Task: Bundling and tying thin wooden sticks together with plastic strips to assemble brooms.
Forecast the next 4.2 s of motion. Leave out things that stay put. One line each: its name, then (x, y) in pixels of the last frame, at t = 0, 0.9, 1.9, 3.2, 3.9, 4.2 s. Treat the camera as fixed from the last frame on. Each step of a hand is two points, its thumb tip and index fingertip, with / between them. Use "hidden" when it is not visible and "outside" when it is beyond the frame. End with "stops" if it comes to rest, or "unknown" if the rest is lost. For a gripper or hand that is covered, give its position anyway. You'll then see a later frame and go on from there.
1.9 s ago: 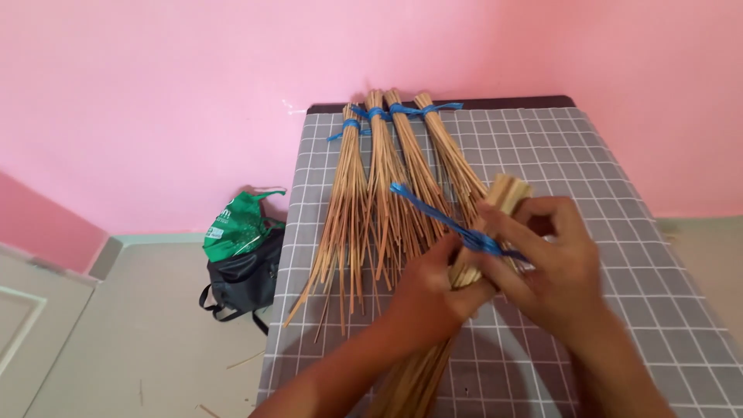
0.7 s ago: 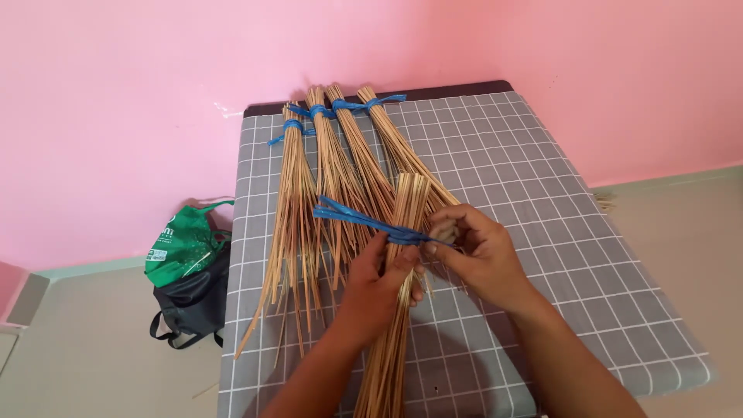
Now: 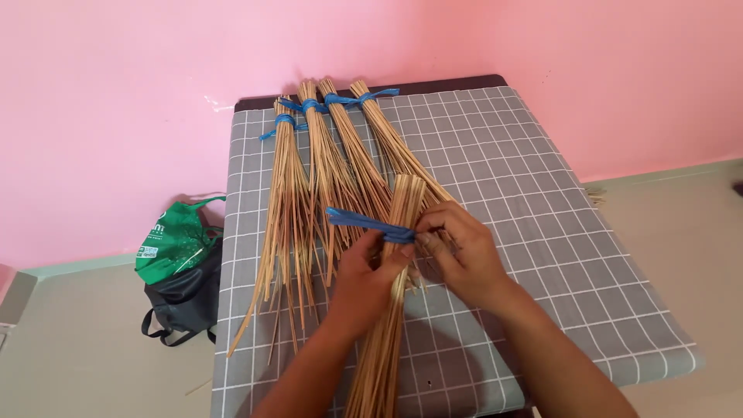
left hand: (411, 244)/(401, 221) (405, 242)/(397, 225) (384, 229)/(398, 229) (354, 217)/(390, 228) (424, 273)/(419, 252) (425, 279)/(424, 267)
right hand: (421, 231)/(417, 229) (412, 253)/(407, 248) (404, 258)/(422, 263) (410, 241)/(437, 261) (427, 224)/(462, 237) (431, 219)/(459, 224)

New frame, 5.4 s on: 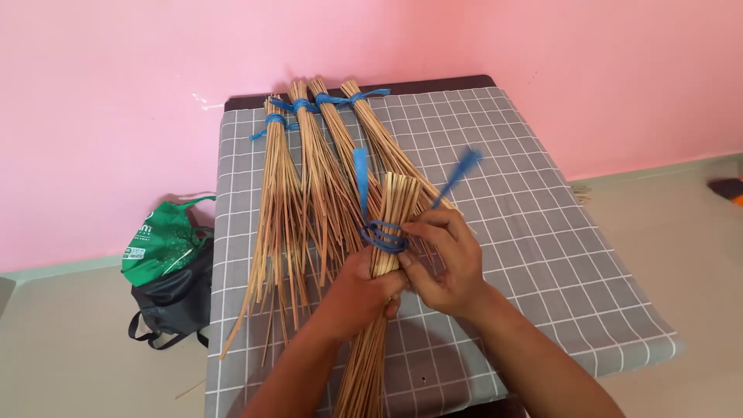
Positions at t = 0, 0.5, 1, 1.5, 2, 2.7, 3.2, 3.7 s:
bundle of thin wooden sticks: (371, 322) (371, 323) (371, 324) (371, 324) (373, 326) (393, 333) (418, 341) (374, 270)
blue plastic strip: (387, 237) (390, 231) (391, 227) (390, 226) (402, 234) (441, 207) (480, 183) (418, 214)
left hand: (403, 277)/(406, 279) (407, 278)/(408, 277) (410, 274)/(409, 274) (410, 275)/(409, 275) (415, 284)/(416, 281) (436, 300)/(425, 295) (466, 309)/(464, 302) (429, 225)/(417, 230)
right hand: (405, 248)/(407, 225) (410, 237)/(409, 227) (414, 232)/(412, 221) (418, 243)/(404, 222) (387, 250)/(369, 239) (419, 213)/(418, 205) (467, 184)/(485, 175) (411, 245)/(415, 191)

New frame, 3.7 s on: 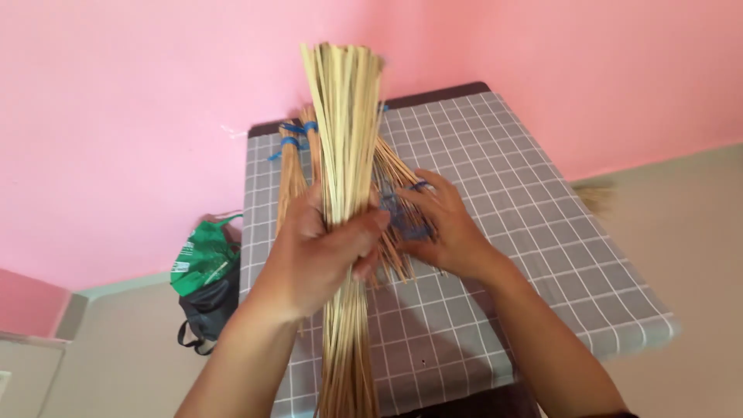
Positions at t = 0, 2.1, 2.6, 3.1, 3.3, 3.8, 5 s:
bundle of thin wooden sticks: (345, 250) (512, 150) (506, 166) (497, 180) (493, 183) (499, 182) (502, 185)
blue plastic strip: (404, 212) (407, 240) (407, 240) (407, 240) (407, 240) (407, 240) (435, 371)
right hand: (402, 240)/(401, 192) (538, 249)/(553, 213) (522, 227)/(543, 200) (499, 229)/(533, 197) (497, 229)/(522, 198) (500, 230)/(526, 184) (462, 365)/(443, 359)

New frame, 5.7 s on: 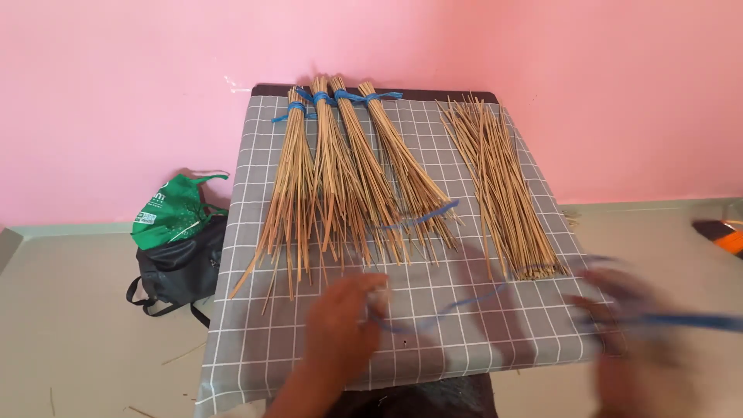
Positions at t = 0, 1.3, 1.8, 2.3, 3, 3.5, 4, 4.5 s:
blue plastic strip: (505, 293) (517, 90) (430, 157) (437, 155) stops
bundle of thin wooden sticks: (290, 186) (290, 186) (290, 186) (298, 179) (210, 122) (289, 246) (395, 308) (375, 283)
blue plastic strip: (296, 107) (296, 107) (296, 107) (296, 107) (312, 46) (394, 224) (415, 267) (396, 213)
left hand: (384, 299)/(386, 288) (296, 270)/(293, 240) (281, 180)/(279, 167) (311, 149)/(281, 151) (248, 125)/(231, 81) (308, 258)/(314, 223) (426, 299)/(424, 286) (413, 229)/(408, 205)
right hand: (632, 331)/(616, 308) (514, 74)/(507, 83) (445, 161)/(453, 143) (434, 192)/(431, 181) (448, 192)/(457, 168) (420, 231)/(415, 212) (445, 247)/(419, 223) (419, 216)/(419, 201)

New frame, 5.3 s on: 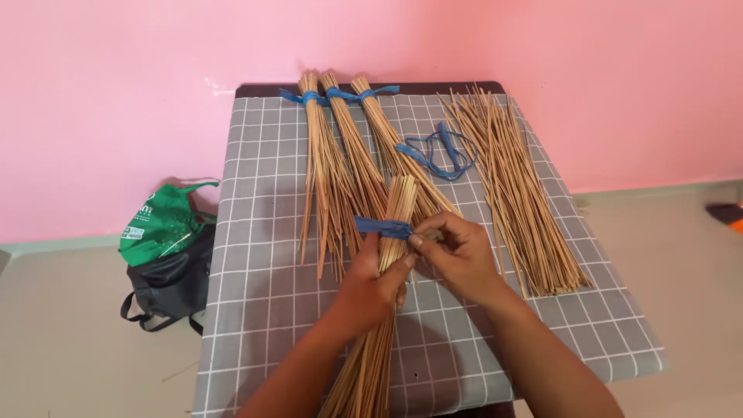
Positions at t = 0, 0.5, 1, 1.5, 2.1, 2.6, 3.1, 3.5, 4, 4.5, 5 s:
bundle of thin wooden sticks: (374, 316) (375, 322) (372, 315) (392, 332) (387, 331) (373, 318) (374, 319) (387, 327) (374, 325) (376, 330) (368, 326)
blue plastic strip: (395, 230) (401, 236) (402, 234) (439, 262) (425, 254) (398, 237) (398, 233) (411, 244) (382, 241) (379, 229) (345, 226)
left hand: (404, 259)/(383, 223) (410, 263)/(387, 227) (407, 267)/(408, 230) (441, 309)/(432, 304) (433, 299)/(426, 287) (412, 285)/(412, 284) (410, 285)/(405, 280) (425, 305)/(421, 303) (414, 299)/(409, 290) (417, 302)/(413, 298) (409, 300)/(405, 290)
right hand: (415, 242)/(414, 235) (416, 239)/(413, 224) (433, 219)/(431, 222) (476, 195)/(475, 192) (466, 217)/(461, 197) (516, 212)/(514, 208) (422, 239)/(423, 237) (400, 262)/(417, 178) (416, 191)/(440, 146) (380, 223)/(419, 160) (381, 160)/(385, 122)

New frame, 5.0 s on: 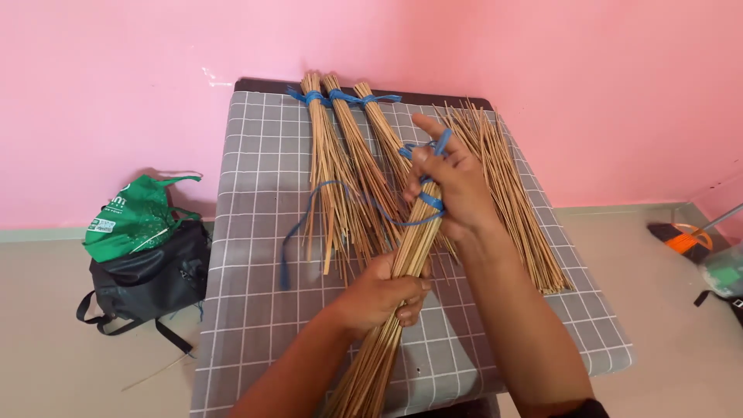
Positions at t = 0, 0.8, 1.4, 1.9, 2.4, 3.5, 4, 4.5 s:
bundle of thin wooden sticks: (389, 313) (386, 307) (382, 299) (427, 300) (475, 131) (424, 149) (551, 146) (511, 189)
blue plastic strip: (427, 202) (487, 137) (488, 382) stops
left hand: (428, 289)/(424, 279) (424, 282)/(419, 275) (415, 272)/(418, 269) (447, 314)/(437, 301) (503, 353)/(436, 252) (482, 260)/(475, 259) (447, 289)/(421, 248) (437, 311)/(430, 283)
right hand: (414, 154)/(415, 119) (631, 84)/(584, 89) (462, 208)/(452, 164) (464, 268)/(438, 229) (433, 308)/(437, 306) (404, 329)/(419, 259) (554, 244)/(579, 197) (514, 231)/(528, 228)

